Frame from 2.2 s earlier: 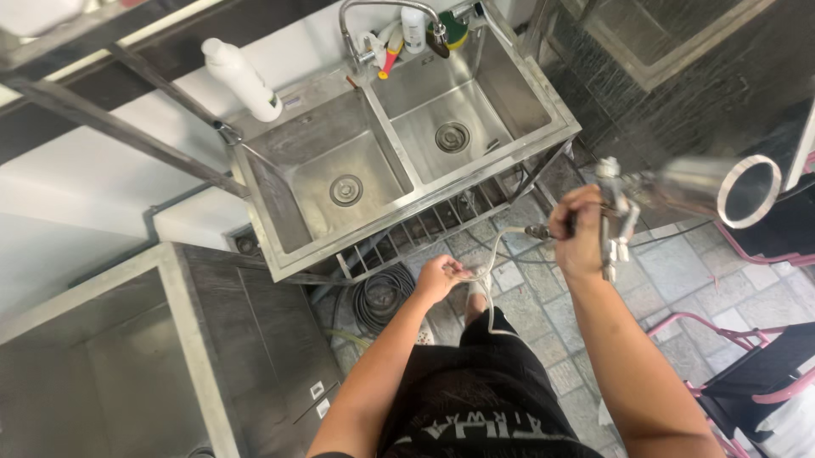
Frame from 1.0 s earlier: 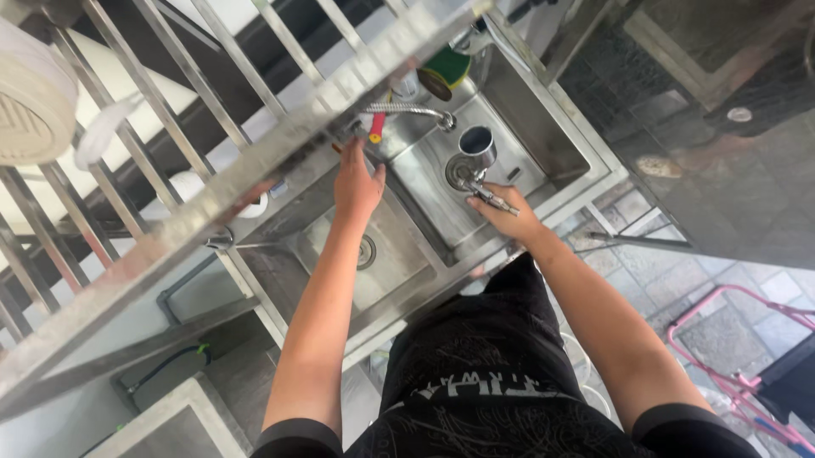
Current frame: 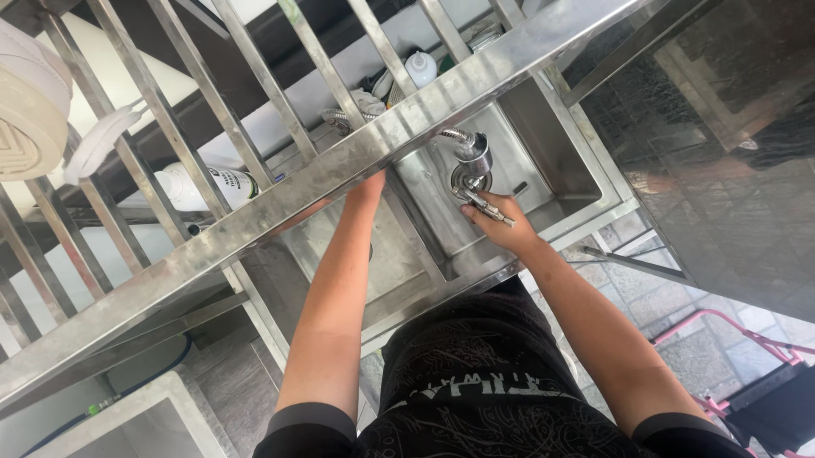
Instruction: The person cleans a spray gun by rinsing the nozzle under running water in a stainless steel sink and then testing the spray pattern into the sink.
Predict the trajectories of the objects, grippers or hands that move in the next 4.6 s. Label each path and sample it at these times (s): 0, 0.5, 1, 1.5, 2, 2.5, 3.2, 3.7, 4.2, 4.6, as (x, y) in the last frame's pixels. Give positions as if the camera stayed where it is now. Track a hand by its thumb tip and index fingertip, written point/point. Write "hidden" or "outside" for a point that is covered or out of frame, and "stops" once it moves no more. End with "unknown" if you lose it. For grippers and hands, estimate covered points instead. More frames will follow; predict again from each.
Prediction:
metal spray gun with cup: (474, 182) (483, 194) (492, 211) (506, 211) (500, 209) (496, 208) (500, 217) (506, 235) (519, 232) (502, 247)
left hand: (380, 148)/(373, 130) (350, 122)/(361, 117) (460, 177)/(474, 180) (465, 179)/(470, 174) (456, 178)/(463, 168) (432, 177)/(436, 170) (414, 176)/(421, 172) (409, 171)/(412, 168) (437, 172)/(443, 166) (428, 151)/(439, 150)
right hand: (463, 210)/(471, 213) (469, 222)/(476, 222) (474, 229)/(482, 230) (485, 224)/(491, 231) (482, 224)/(487, 228) (482, 225)/(486, 233) (484, 232)/(487, 238) (489, 255)/(489, 256) (499, 245)/(502, 252) (487, 266)/(489, 267)

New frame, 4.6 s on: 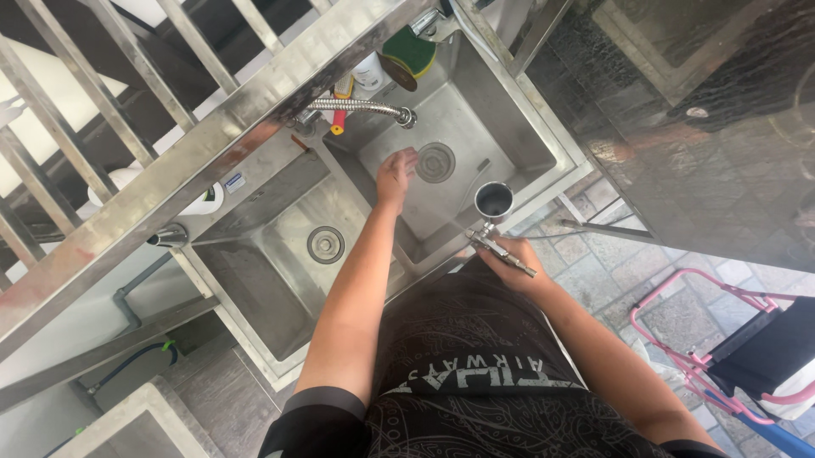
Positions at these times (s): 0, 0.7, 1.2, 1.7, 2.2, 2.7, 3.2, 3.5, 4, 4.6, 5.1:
metal spray gun with cup: (490, 229) (495, 224) (498, 219) (502, 212) (513, 158) (515, 156) (515, 164) (515, 166) stops
left hand: (400, 152)/(411, 149) (383, 138)/(427, 136) (379, 139)/(421, 135) (395, 142)/(423, 140) (504, 245)/(508, 234) (506, 228)/(512, 217) (508, 231)/(517, 220) (507, 232)/(515, 224) stops
right hand: (480, 251)/(483, 251) (487, 247)/(483, 244) (486, 240)/(486, 244) (486, 232)/(489, 236) (492, 180)/(497, 193) (495, 180)/(498, 190) (495, 186)/(498, 197) (494, 187)/(496, 196) (497, 191)/(498, 197) stops

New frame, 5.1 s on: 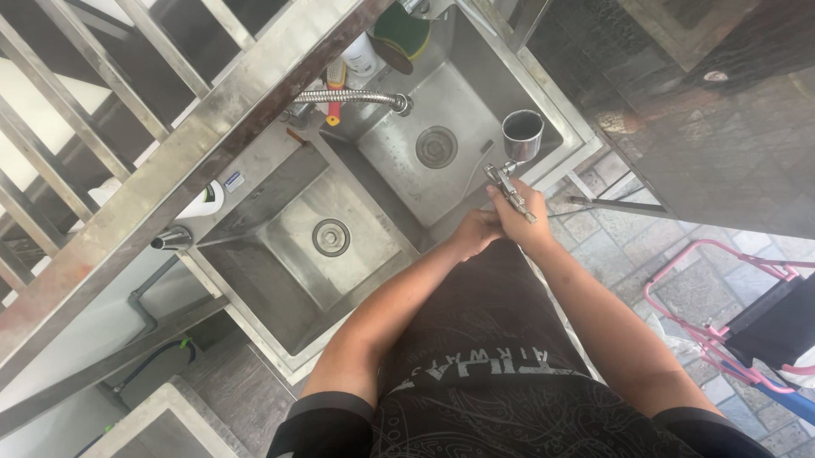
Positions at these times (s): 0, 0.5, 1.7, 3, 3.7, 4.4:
metal spray gun with cup: (511, 167) (501, 186) (505, 214) (454, 182) (423, 154) (420, 149)
left hand: (512, 230)/(517, 225) (457, 181)/(462, 178) (368, 118)/(415, 115) (349, 116)/(315, 93) (325, 129)/(312, 104) (314, 120)/(310, 112)
right hand: (493, 190)/(497, 195) (488, 210)/(491, 213) (495, 241)/(498, 242) (447, 211)/(453, 215) (418, 182)/(420, 176) (413, 175)/(417, 175)

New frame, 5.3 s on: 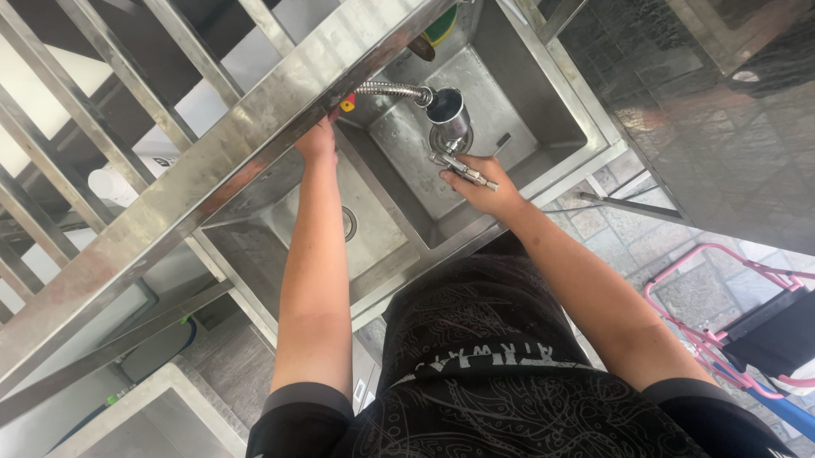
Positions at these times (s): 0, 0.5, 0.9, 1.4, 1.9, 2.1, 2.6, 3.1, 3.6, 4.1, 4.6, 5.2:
metal spray gun with cup: (452, 149) (453, 153) (504, 190) (539, 224) (545, 231) (551, 231) (549, 233) (541, 236) (540, 233) (543, 227) (551, 217) (558, 213)
left hand: (318, 102)/(321, 96) (320, 110)/(319, 105) (329, 96)/(327, 93) (458, 116)/(473, 120) (456, 116)/(469, 123) (456, 117)/(469, 123) (453, 114)/(466, 121) (455, 110)/(469, 116) (459, 111)/(473, 117) (464, 114)/(479, 121) (466, 112)/(482, 120) (429, 102)/(472, 96)
right hand: (443, 177)/(444, 167) (445, 181)/(447, 176) (487, 212)/(494, 213) (520, 237)/(526, 237) (527, 243)/(530, 241) (533, 243)/(533, 241) (532, 244)/(536, 245) (527, 251)/(530, 248) (526, 248)/(529, 245) (529, 242)/(530, 240) (532, 233)/(538, 239) (538, 233)/(542, 238)

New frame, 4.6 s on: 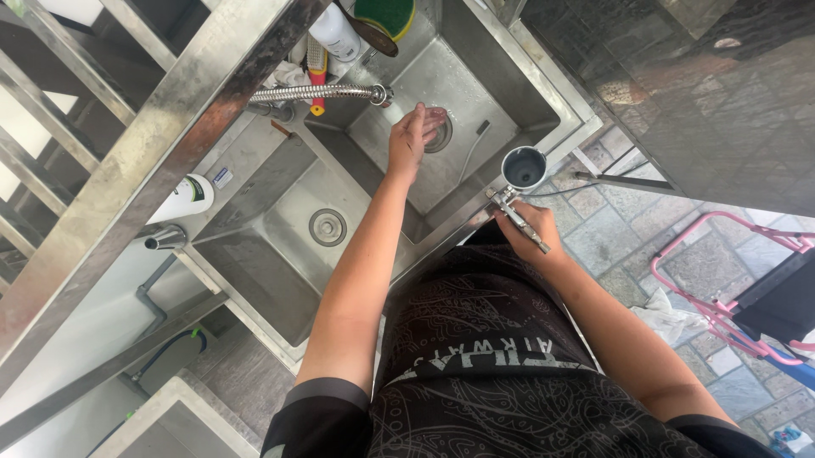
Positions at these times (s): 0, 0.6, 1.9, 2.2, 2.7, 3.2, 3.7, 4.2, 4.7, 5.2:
metal spray gun with cup: (513, 196) (516, 191) (513, 202) (506, 213) (532, 190) (509, 218) (533, 193) (504, 217) (528, 195) (501, 223)
left hand: (418, 105)/(439, 110) (378, 100)/(423, 88) (356, 104)/(401, 91) (349, 110)/(391, 101) (345, 109)/(386, 103) (346, 109)/(387, 104) (340, 104)/(381, 97) (340, 104)/(379, 97) unknown
right hand: (497, 215)/(504, 220) (499, 214)/(505, 218) (503, 226)/(514, 235) (500, 245)/(513, 250) (516, 216)/(522, 222) (499, 246)/(505, 248) (514, 217)/(519, 219) (495, 248)/(506, 252) (509, 222)/(517, 228) (495, 256)/(501, 255)

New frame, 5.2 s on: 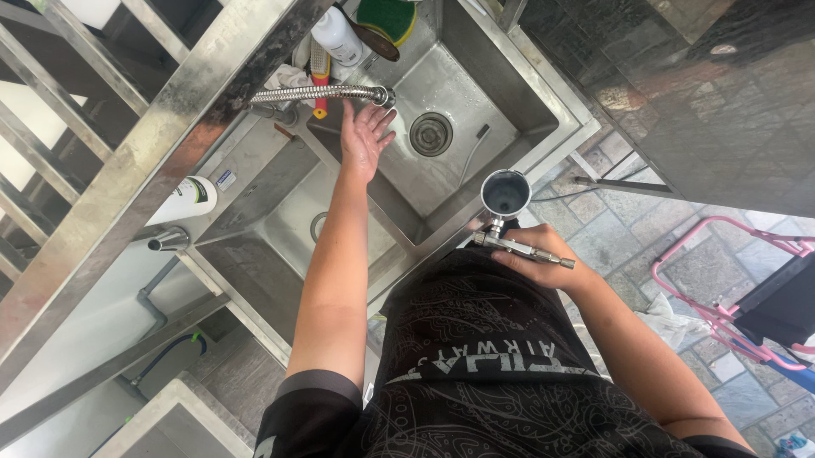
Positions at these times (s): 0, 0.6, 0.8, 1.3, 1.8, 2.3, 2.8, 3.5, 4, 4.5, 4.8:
metal spray gun with cup: (503, 225) (615, 193) (607, 191) (647, 218) outside outside outside outside outside outside outside
left hand: (340, 103)/(379, 97) (401, 155)/(396, 141) (397, 166)/(392, 152) (388, 185)/(386, 169) (397, 239)/(394, 223) (458, 289)/(454, 272) (512, 278)/(513, 262) (522, 250)/(526, 229) (643, 300)/(656, 284) outside outside
right hand: (497, 258)/(502, 257) (558, 216)/(563, 218) (550, 218)/(554, 219) (585, 240)/(581, 239) (758, 274)/(760, 282) outside outside outside outside outside outside

